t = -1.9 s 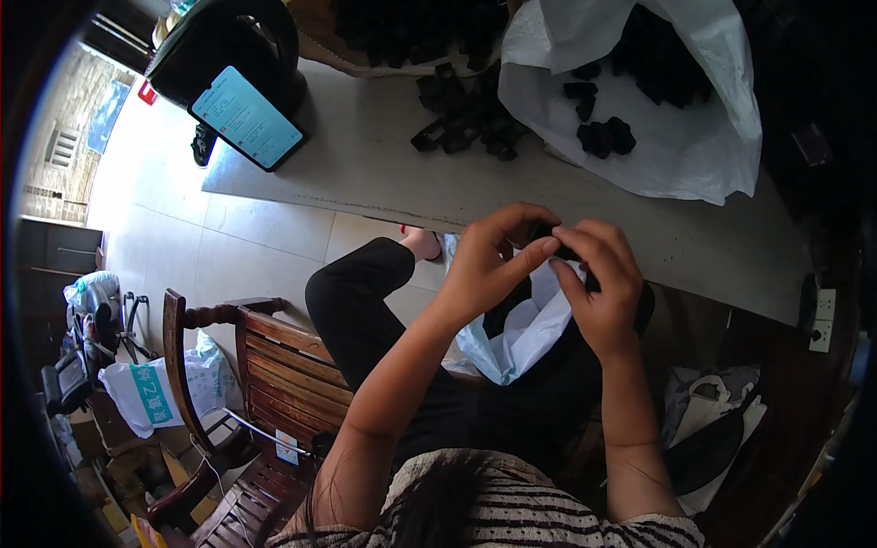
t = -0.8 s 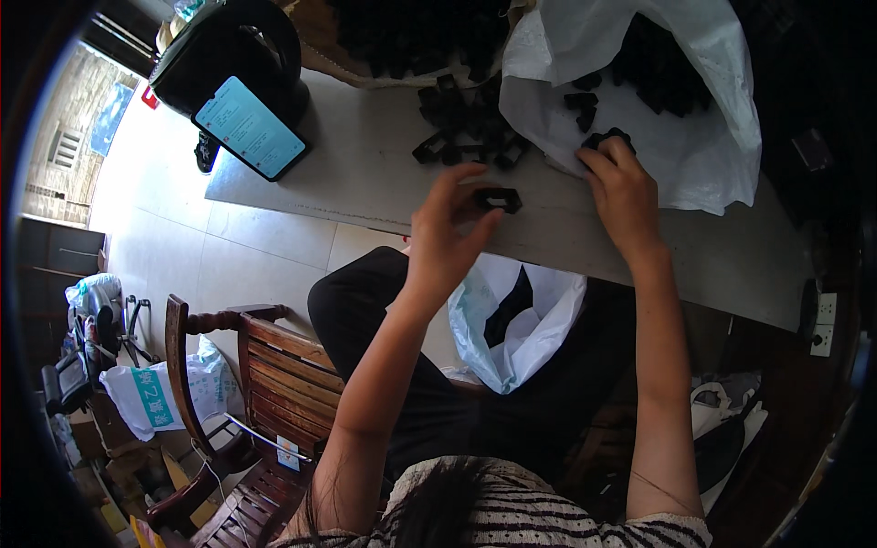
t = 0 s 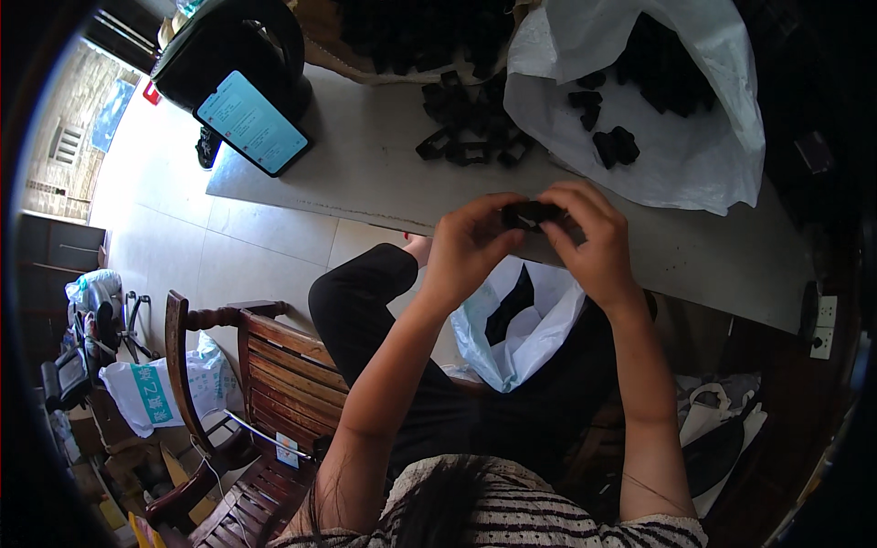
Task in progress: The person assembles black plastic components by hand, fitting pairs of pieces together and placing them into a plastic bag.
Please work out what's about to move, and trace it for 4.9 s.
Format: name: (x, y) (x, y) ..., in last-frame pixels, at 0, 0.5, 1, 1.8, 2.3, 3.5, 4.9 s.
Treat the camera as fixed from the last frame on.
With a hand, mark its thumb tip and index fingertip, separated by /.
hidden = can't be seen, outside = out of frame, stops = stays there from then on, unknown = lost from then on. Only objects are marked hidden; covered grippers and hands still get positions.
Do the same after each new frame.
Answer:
black plastic frame: (521, 215) (521, 238) hidden hidden hidden hidden hidden
black plastic insert: (547, 212) (536, 241) hidden hidden hidden hidden hidden
black plastic frame: hidden (512, 155) (499, 212) (517, 208) (529, 258) (517, 357) hidden
black plastic insert: (604, 149) (604, 149) (602, 141) (556, 200) (549, 262) (530, 356) hidden
left hand: (519, 238)/(520, 201) (528, 255)/(531, 221) (503, 179)/(499, 185) (535, 231)/(535, 189) (544, 261)/(554, 242) (520, 365)/(530, 329) (428, 335)/(412, 297)
right hand: (543, 224)/(545, 197) (537, 254)/(546, 239) (604, 164)/(591, 154) (558, 207)/(556, 164) (545, 268)/(540, 233) (535, 360)/(534, 326) (516, 406)/(489, 348)

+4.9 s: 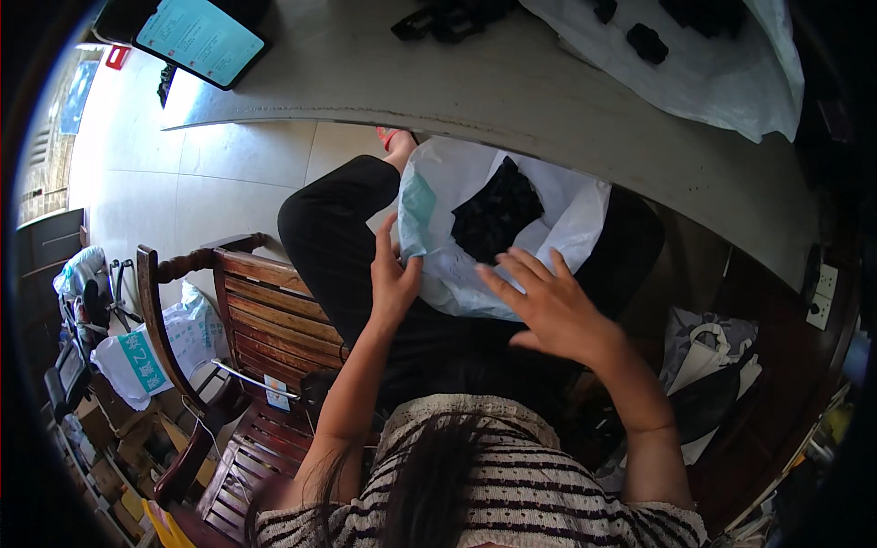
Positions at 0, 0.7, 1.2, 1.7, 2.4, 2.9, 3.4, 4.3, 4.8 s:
black plastic frame: hidden hidden hidden hidden hidden (538, 140) (534, 195) (525, 231) hidden
black plastic insert: hidden hidden hidden hidden hidden (643, 108) (639, 122) (549, 235) hidden
black plastic frame: hidden hidden hidden hidden hidden (465, 80) (465, 80) (465, 80) (505, 126)
black plastic insert: hidden hidden hidden hidden hidden (611, 96) (611, 96) (611, 96) (607, 130)
left hand: (415, 253)/(396, 211) (472, 49)/outside (499, 67)/(491, 20) (504, 80)/(501, 31) (525, 72)/(545, 39) (528, 167)/(532, 105) (525, 221)/(537, 177) (517, 248)/(530, 207) (488, 157)/(487, 130)
right hand: (516, 334)/(486, 267) (612, 98)/(624, 65) outside outside (578, 94)/(594, 52) (652, 123)/(650, 102) (634, 156)/(634, 132) (555, 241)/(557, 219) (615, 140)/(619, 112)

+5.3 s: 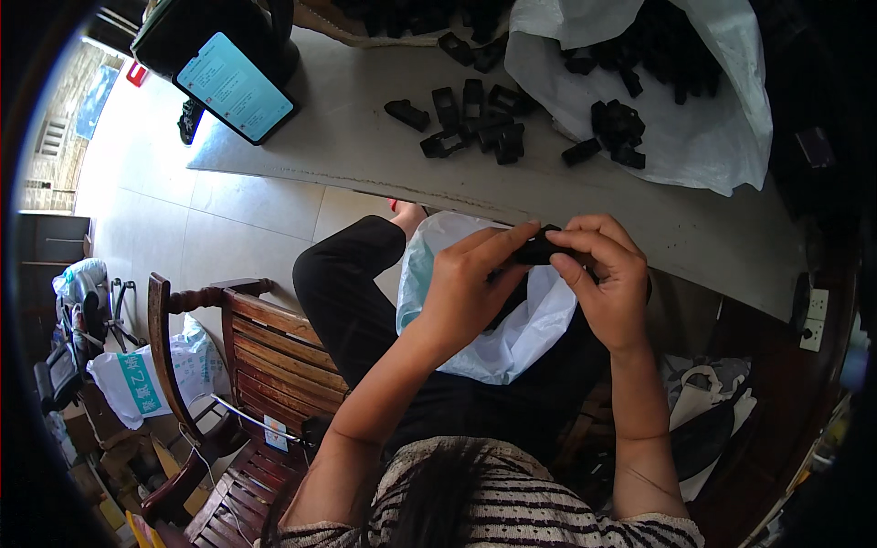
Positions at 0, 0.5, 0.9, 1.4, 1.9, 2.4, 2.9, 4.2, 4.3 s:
black plastic frame: (528, 249) (532, 283) hidden hidden hidden hidden hidden hidden hidden
black plastic insert: (548, 242) (551, 280) hidden hidden hidden hidden hidden hidden hidden
black plastic frame: (441, 142) (441, 142) (441, 142) (498, 224) (517, 282) hidden hidden hidden hidden
black plastic insert: (581, 152) (581, 152) (581, 152) (525, 223) (535, 283) hidden hidden hidden hidden
black plastic frame: (510, 144) (510, 144) (510, 144) (510, 144) (510, 144) (522, 164) (556, 184) (523, 272) (521, 273)
black plastic insert: (629, 158) (629, 158) (629, 158) (629, 158) (629, 158) (616, 177) (568, 172) (547, 269) (545, 270)
left hand: (521, 272)/(531, 223) (525, 304)/(540, 260) (464, 196)/(447, 154) (490, 245)/(492, 206) (520, 287)/(516, 237) (513, 182)/(500, 162) (530, 208)/(540, 177) (526, 295)/(531, 250) (523, 296)/(528, 252)
right hand: (554, 258)/(555, 235) (549, 292)/(545, 258) (562, 195)/(575, 169) (528, 238)/(527, 210) (529, 300)/(536, 274) (623, 187)/(629, 169) (591, 185)/(578, 177) (544, 284)/(547, 259) (542, 283)/(545, 258)

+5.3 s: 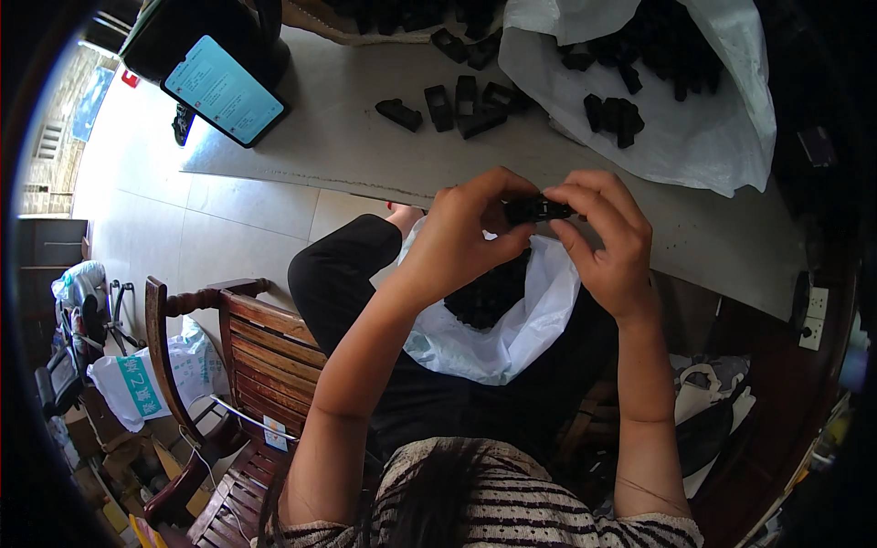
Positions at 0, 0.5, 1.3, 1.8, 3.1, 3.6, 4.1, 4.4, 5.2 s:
black plastic frame: (525, 210) (525, 275) hidden hidden hidden hidden hidden hidden hidden
black plastic insert: (554, 208) (546, 276) hidden hidden hidden hidden hidden hidden hidden
black plastic frame: (481, 122) (481, 122) (496, 149) (535, 202) hidden hidden hidden hidden hidden
black plastic insert: (626, 134) (626, 134) (573, 201) (548, 219) hidden hidden hidden hidden hidden
black plastic frame: (399, 115) (399, 115) (399, 115) (399, 115) (453, 164) (531, 185) (536, 200) (533, 203) hidden
black plastic insert: (593, 112) (593, 112) (593, 112) (593, 112) (599, 119) (539, 196) (548, 209) (544, 213) hidden
left hand: (521, 233)/(524, 197) (528, 279)/(526, 237) (474, 152)/(485, 131) (519, 229)/(541, 177) (449, 166)/(456, 140) (525, 220)/(523, 161) (536, 232)/(532, 172) (535, 237)/(532, 174) (427, 125)/(451, 90)
right hand: (553, 221)/(554, 195) (541, 290)/(542, 264) (589, 209)/(590, 182) (570, 224)/(564, 207) (607, 132)/(602, 110) (548, 200)/(555, 185) (558, 217)/(564, 202) (560, 223)/(567, 207) (608, 127)/(615, 115)

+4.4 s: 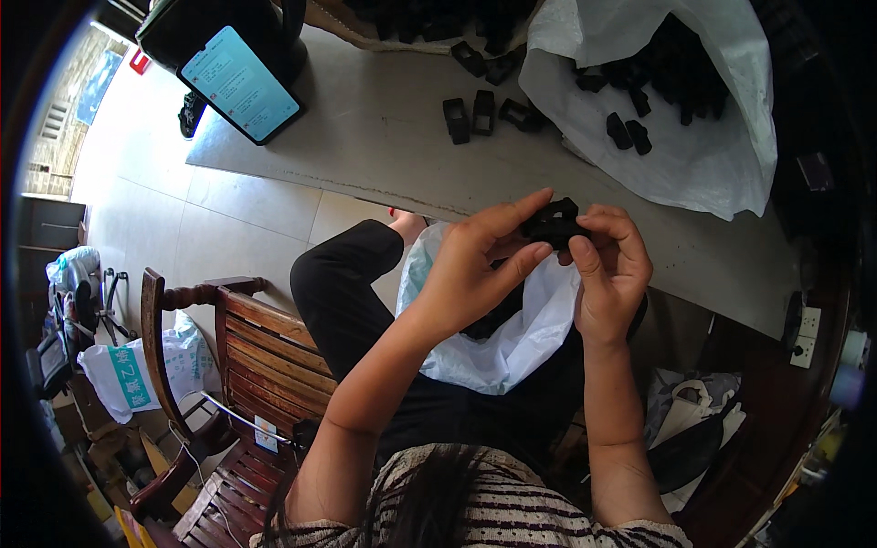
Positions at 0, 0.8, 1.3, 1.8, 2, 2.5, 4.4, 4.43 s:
black plastic frame: (456, 121) (462, 124) (505, 203) (531, 249) (533, 289) hidden hidden hidden
black plastic insert: (619, 132) (620, 131) (551, 197) (555, 253) (551, 286) hidden hidden hidden
black plastic frame: (482, 112) (482, 112) (482, 112) (482, 112) (482, 112) (478, 143) hidden hidden
left hand: (548, 253)/(547, 192) (445, 136)/(471, 103) (488, 217)/(482, 185) (527, 262)/(528, 230) (507, 252)/(520, 222) (464, 160)/(474, 130) (525, 145)/(506, 71) (532, 136)/(514, 61)
right hand: (572, 241)/(579, 225) (618, 149)/(626, 137) (555, 214)/(567, 199) (536, 266)/(548, 240) (538, 296)/(543, 266) (625, 164)/(626, 144) (615, 146)/(624, 126) (621, 125)/(634, 101)

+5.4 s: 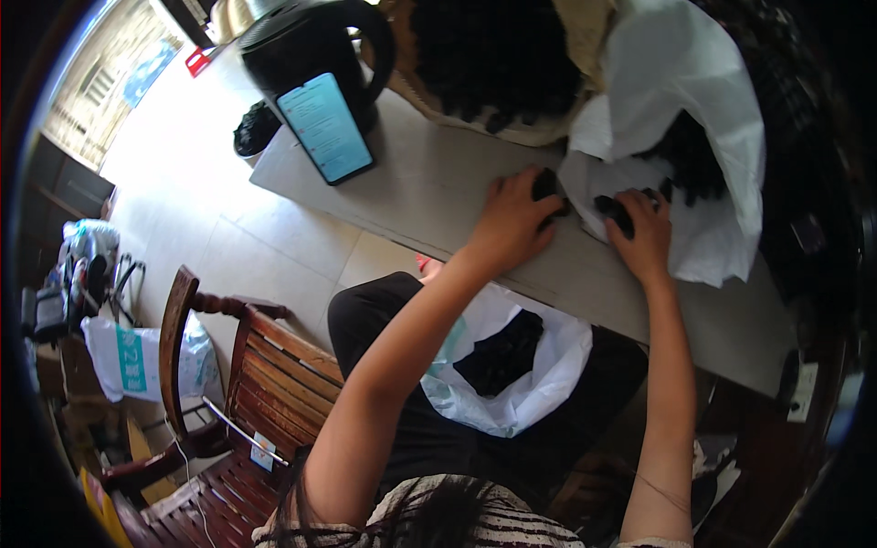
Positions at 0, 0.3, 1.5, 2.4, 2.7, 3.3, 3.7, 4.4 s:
black plastic frame: hidden hidden (557, 269) (560, 287) (558, 287) (562, 306) hidden hidden
black plastic insert: hidden hidden (596, 270) (573, 287) (571, 290) (579, 310) hidden hidden
black plastic frame: (551, 203) (561, 215) (559, 214) (559, 214) (559, 214) (559, 214) (564, 212) (566, 263)
black plastic insert: hidden hidden (650, 252) (650, 252) (650, 252) (650, 252) (650, 250) (618, 264)
left hand: (549, 231)/(561, 202) (544, 242)/(552, 207) (552, 259)/(561, 252) (552, 288)/(563, 274) (551, 290)/(563, 277) (567, 318)/(573, 277) (560, 233)/(559, 203) (558, 257)/(563, 251)
right hand: (613, 223)/(621, 197) (664, 211)/(673, 189) (603, 285)/(606, 268) (587, 307)/(587, 295) (570, 308)/(575, 299) (573, 320)/(586, 304) (647, 267)/(646, 251) (629, 270)/(623, 246)

